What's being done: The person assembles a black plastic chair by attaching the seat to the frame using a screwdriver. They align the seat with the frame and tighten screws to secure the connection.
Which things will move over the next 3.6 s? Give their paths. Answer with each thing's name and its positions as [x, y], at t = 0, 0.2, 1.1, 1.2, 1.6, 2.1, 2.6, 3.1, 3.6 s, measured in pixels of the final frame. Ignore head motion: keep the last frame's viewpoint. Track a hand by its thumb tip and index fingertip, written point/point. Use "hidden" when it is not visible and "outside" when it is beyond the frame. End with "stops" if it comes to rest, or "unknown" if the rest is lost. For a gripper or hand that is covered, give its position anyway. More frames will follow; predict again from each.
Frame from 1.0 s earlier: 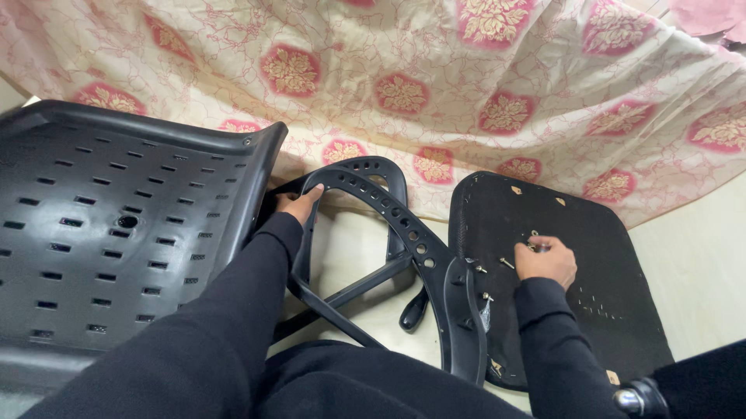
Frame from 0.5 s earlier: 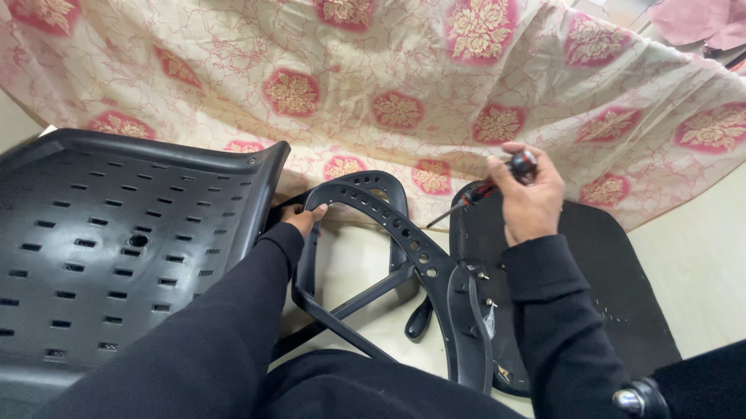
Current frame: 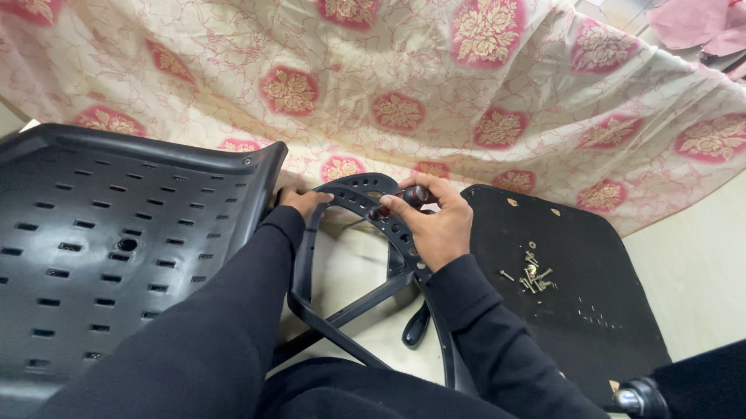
screwdriver with red and black handle: [387, 209] [378, 201] [355, 218] [353, 215] [344, 211] [338, 204] [340, 202] stops
left hand: [329, 198]/[320, 204] [331, 196]/[321, 206] [327, 207]/[313, 201] [326, 207]/[313, 199] [323, 210]/[309, 200] [322, 219]/[295, 189] [315, 224]/[302, 189] stops
right hand: [387, 202]/[404, 188] [387, 205]/[409, 207] [360, 216]/[358, 229] [358, 214]/[359, 227] [346, 212]/[356, 213] [344, 202]/[355, 213] [347, 202]/[352, 206] [349, 204]/[348, 194] [349, 204]/[350, 193]

